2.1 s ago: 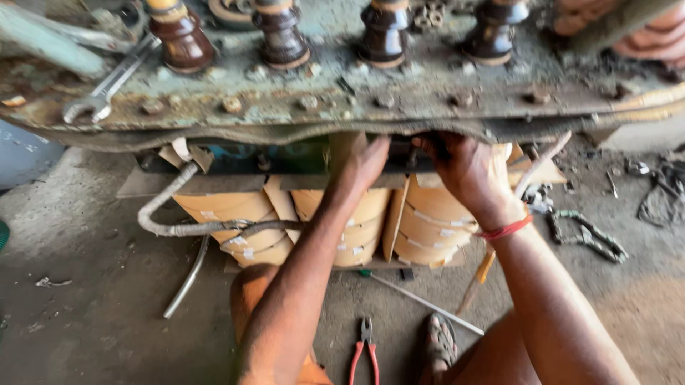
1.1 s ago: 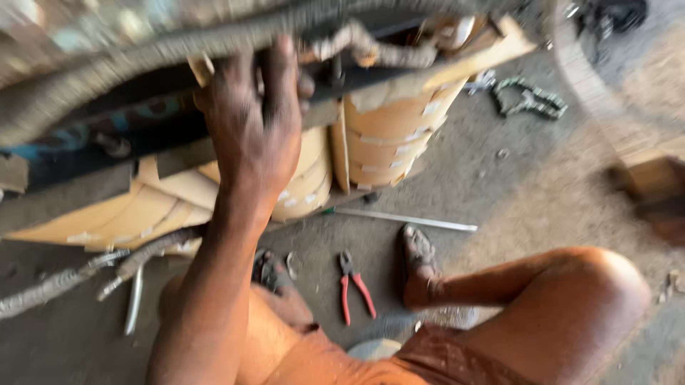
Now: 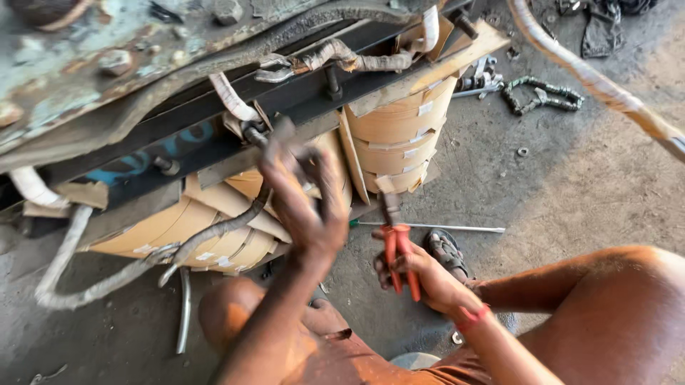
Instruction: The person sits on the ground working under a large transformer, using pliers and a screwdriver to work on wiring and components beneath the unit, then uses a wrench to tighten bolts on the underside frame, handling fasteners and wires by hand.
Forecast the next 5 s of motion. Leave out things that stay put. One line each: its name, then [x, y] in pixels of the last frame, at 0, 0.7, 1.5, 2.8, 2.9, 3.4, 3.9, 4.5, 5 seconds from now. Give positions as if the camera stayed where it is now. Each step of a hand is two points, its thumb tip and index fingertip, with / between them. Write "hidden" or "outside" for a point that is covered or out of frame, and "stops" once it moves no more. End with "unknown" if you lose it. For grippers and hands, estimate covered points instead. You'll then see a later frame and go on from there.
red-handled pliers: [396, 237] [401, 124] [404, 115] [415, 105] [417, 104] [416, 108] [399, 112] [406, 101] [376, 114]
short wrapped lead with hooked end: [342, 56] [342, 56] [342, 56] [351, 70] [354, 67] [363, 78] [444, 113] [430, 68] [326, 71]
left hand: [330, 143]/[290, 116] [404, 135]/[374, 133] [413, 137]/[397, 105] [414, 140]/[386, 139] [413, 139]/[388, 137] [398, 148]/[401, 142] [427, 152]/[426, 161] [433, 147]/[397, 140] [386, 145]/[395, 140]
right hand: [388, 263]/[375, 245] [369, 164]/[360, 146] [376, 189]/[375, 170] [372, 200]/[359, 175] [372, 200]/[358, 178] [386, 194]/[377, 188] [411, 215]/[404, 162] [406, 185]/[371, 160] [380, 173]/[382, 170]

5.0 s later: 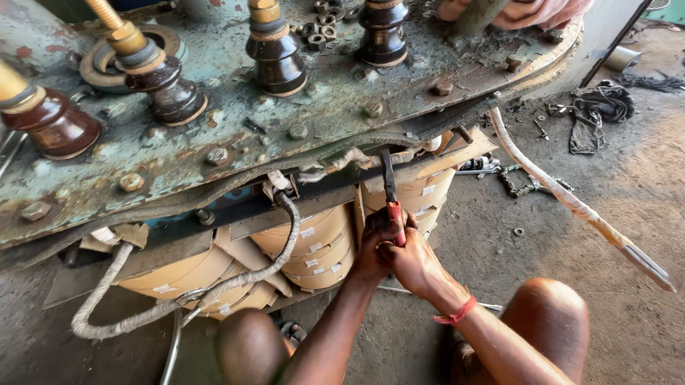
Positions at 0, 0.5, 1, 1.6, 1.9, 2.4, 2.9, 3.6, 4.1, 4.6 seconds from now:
red-handled pliers: [394, 209] [403, 212] [384, 207] [417, 231] [437, 222] [420, 234] [377, 245] [393, 230] [428, 188] [376, 212]
short wrapped lead with hooked end: [353, 158] [357, 150] [373, 157] [381, 181] [386, 181] [395, 167] [382, 175] [388, 167] [393, 161] [397, 156]
left hand: [397, 226]/[405, 222] [365, 218]/[344, 203] [315, 171]/[327, 170] [348, 237]/[340, 211] [397, 224]/[428, 212] [407, 177]/[417, 212] [381, 200]/[392, 209] [394, 174]/[401, 177] [392, 139]/[399, 156] [364, 152]/[376, 163]
right hand: [388, 248]/[389, 244] [401, 251]/[380, 229] [397, 262]/[385, 252] [436, 267]/[425, 260] [461, 255]/[470, 252] [467, 263]/[419, 266] [415, 285]/[360, 262] [398, 246]/[380, 258] [415, 207]/[429, 224] [371, 240]/[367, 239]

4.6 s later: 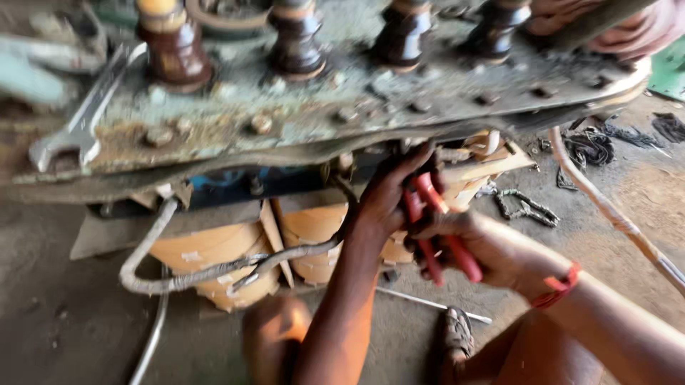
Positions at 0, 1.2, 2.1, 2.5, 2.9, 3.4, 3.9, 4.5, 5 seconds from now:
red-handled pliers: [426, 205] [441, 198] [393, 202] [388, 235] [447, 224] [602, 315] [417, 219] [421, 212] [421, 193]
short wrapped lead with hooked end: [447, 155] [444, 147] [419, 152] [421, 151] [419, 149] [428, 151] [442, 157] [435, 151] [439, 152]
left hand: [422, 145]/[427, 159] [457, 159]/[452, 157] [377, 162]/[366, 165] [361, 156]/[364, 162] [350, 147]/[360, 149] [353, 143]/[356, 155] [354, 152]/[360, 158] [363, 155]/[367, 169] [358, 139]/[359, 137]
right hand: [421, 231]/[410, 231] [434, 217]/[432, 216] [391, 237]/[381, 212] [428, 273]/[371, 242] [458, 273]/[417, 234] [473, 255]/[500, 239] [421, 258]/[442, 224] [430, 227]/[433, 214] [404, 231]/[415, 203]

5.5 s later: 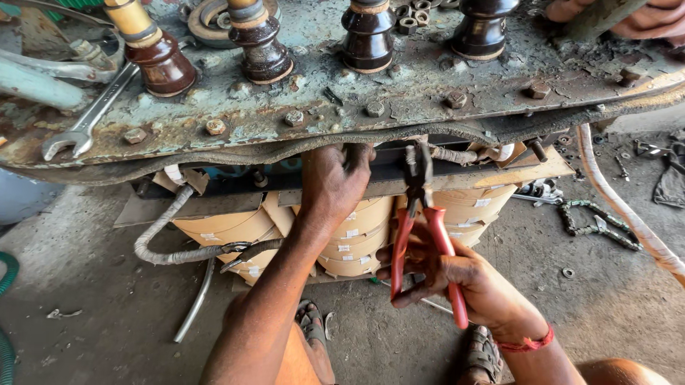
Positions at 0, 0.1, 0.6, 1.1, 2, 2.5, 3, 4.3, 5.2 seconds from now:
red-handled pliers: [421, 219] [411, 214] [425, 200] [413, 205] [414, 182] [425, 192] [452, 166] [444, 208] [409, 194]
left hand: [365, 140]/[369, 148] [363, 142]/[365, 152] [378, 148]/[368, 151] [365, 148]/[363, 148] [408, 147]/[419, 155] [451, 202]/[439, 199] [476, 181]/[470, 179] [348, 133]/[347, 127] [348, 141]/[346, 137]
right hand: [430, 270]/[393, 220] [436, 277]/[392, 221] [434, 260]/[390, 215] [394, 233]/[394, 213] [403, 205]/[391, 200] [448, 251]/[409, 217] [495, 217]/[428, 200] [428, 245]/[441, 215] [423, 225]/[437, 215]

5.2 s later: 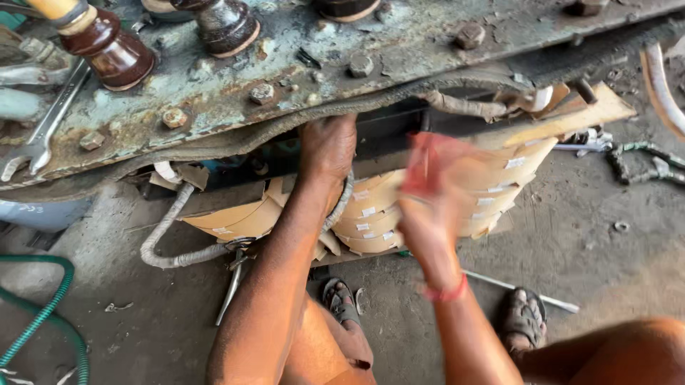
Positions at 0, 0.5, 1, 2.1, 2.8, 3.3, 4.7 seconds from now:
red-handled pliers: [426, 160] [558, 230] [516, 253] [430, 326] stops
left hand: [352, 108]/[350, 103] [355, 102]/[357, 109] [362, 87]/[369, 82] [257, 285]/[252, 284] [288, 299]/[304, 275] [257, 218]/[279, 152] unknown
right hand: [445, 195]/[462, 181] [475, 228]/[503, 200] [461, 248]/[494, 238] [390, 299]/[391, 302] outside outside [532, 281]/[521, 250]

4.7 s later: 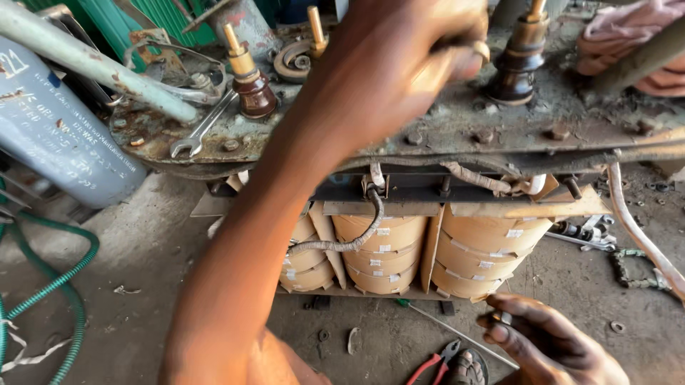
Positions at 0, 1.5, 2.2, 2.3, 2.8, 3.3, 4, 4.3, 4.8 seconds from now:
right hand: [507, 335]/[503, 310] [428, 151]/[425, 146] [438, 155]/[432, 146] [439, 152]/[430, 145] [438, 153]/[426, 146] [441, 145]/[430, 140] [438, 154]/[429, 143] [445, 155]/[435, 142] [440, 149]/[428, 138]

